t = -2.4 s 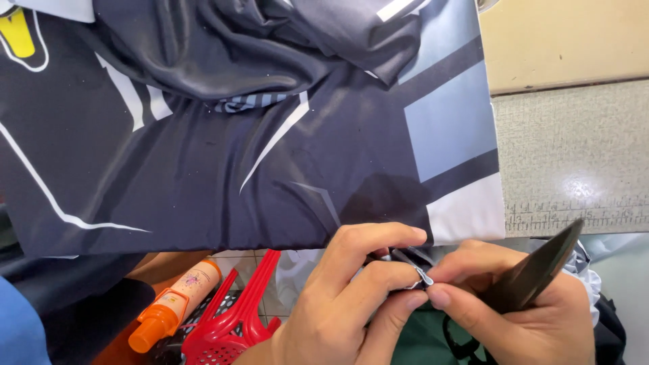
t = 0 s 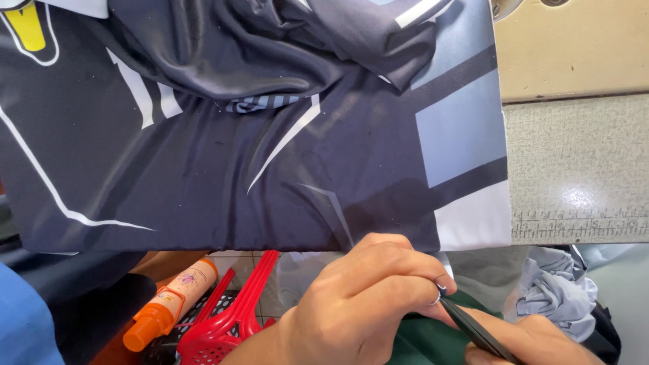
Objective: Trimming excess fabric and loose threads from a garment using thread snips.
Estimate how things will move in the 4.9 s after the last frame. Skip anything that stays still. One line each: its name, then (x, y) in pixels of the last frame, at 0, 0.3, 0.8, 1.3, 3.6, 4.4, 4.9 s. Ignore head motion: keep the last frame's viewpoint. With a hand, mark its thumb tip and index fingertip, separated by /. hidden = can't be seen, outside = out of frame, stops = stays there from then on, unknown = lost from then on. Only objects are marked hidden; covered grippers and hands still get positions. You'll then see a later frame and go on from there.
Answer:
black thread snips: (477, 331) (463, 320) (472, 311) (538, 292) (482, 334) (470, 320) (566, 310)
light blue garment with navy trim: (442, 284) (442, 278) (438, 276) (414, 277) (466, 287) (451, 276) (442, 270)
left hand: (427, 289)/(436, 304) (447, 298)/(425, 302) (415, 277)/(426, 291) (414, 296)/(409, 295) (452, 280)/(461, 291) (443, 286)/(450, 292) (445, 290)/(442, 288)
right hand: (464, 358)/(421, 322) (480, 336)/(419, 317) (489, 323)/(467, 354) (435, 293)/(437, 292) (466, 362)/(422, 335) (484, 327)/outside (466, 307)/(458, 273)

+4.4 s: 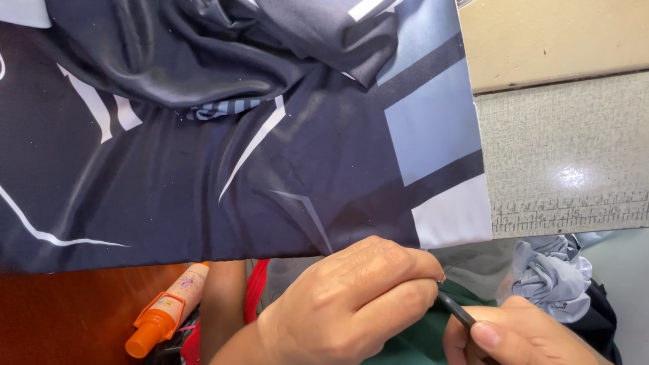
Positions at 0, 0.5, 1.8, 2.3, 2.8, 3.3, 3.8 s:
black thread snips: (459, 314) (550, 305) (473, 338) (474, 330) (475, 323) (466, 313) (565, 307)
light blue garment with navy trim: (425, 283) (415, 277) (413, 307) (433, 305) (435, 291) (436, 279) (437, 268)
left hand: (416, 294)/(428, 296) (417, 299)/(417, 295) (408, 290)/(410, 316) (422, 292)/(426, 314) (426, 284)/(437, 302) (439, 288)/(439, 301) (446, 286)/(441, 287)
right hand: (472, 322)/outside (450, 307)/(441, 271) (442, 343)/(423, 312) unknown

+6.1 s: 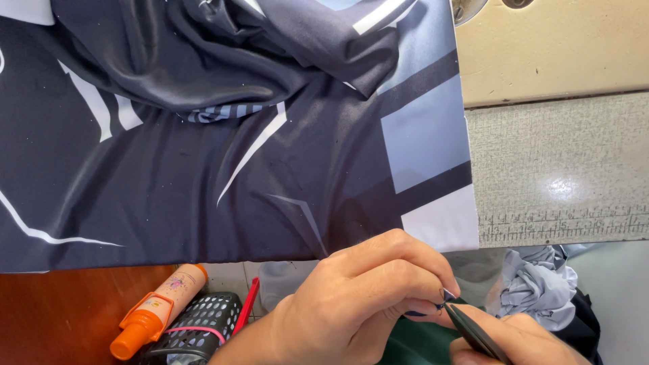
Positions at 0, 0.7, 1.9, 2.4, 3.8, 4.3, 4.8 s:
black thread snips: (475, 333) (479, 331) (528, 301) (555, 287) outside outside outside
light blue garment with navy trim: (434, 304) (436, 301) (419, 281) (410, 270) (515, 310) (470, 331) (415, 320)
left hand: (427, 285)/(442, 295) (428, 278)/(439, 293) (422, 295)/(424, 295) (401, 284)/(396, 286) outside/(487, 357) (470, 334)/(464, 318) unknown
right hand: (456, 360)/(415, 317) (456, 347)/(422, 327) (450, 310)/(437, 273) (455, 282)/(455, 273) (591, 339)/(572, 329) outside/(502, 357) outside

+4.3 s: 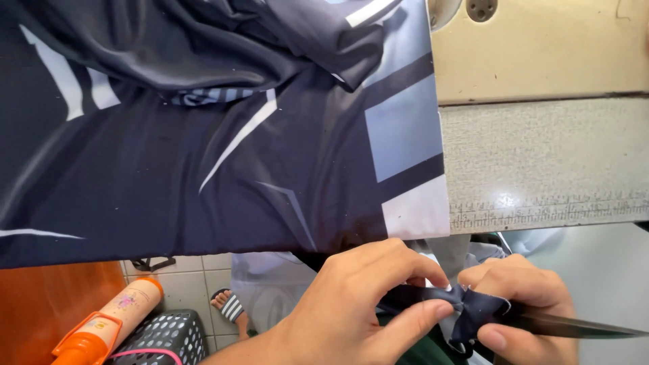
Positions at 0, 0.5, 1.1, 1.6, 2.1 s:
black thread snips: (563, 326) (399, 358) (451, 304) (453, 290) (436, 281)
light blue garment with navy trim: (446, 304) (396, 300) (344, 295) (347, 295) (350, 295)
right hand: (481, 331)/(473, 330) outside (379, 305)/(375, 291) (381, 302)/(383, 294) (379, 309)/(382, 296)

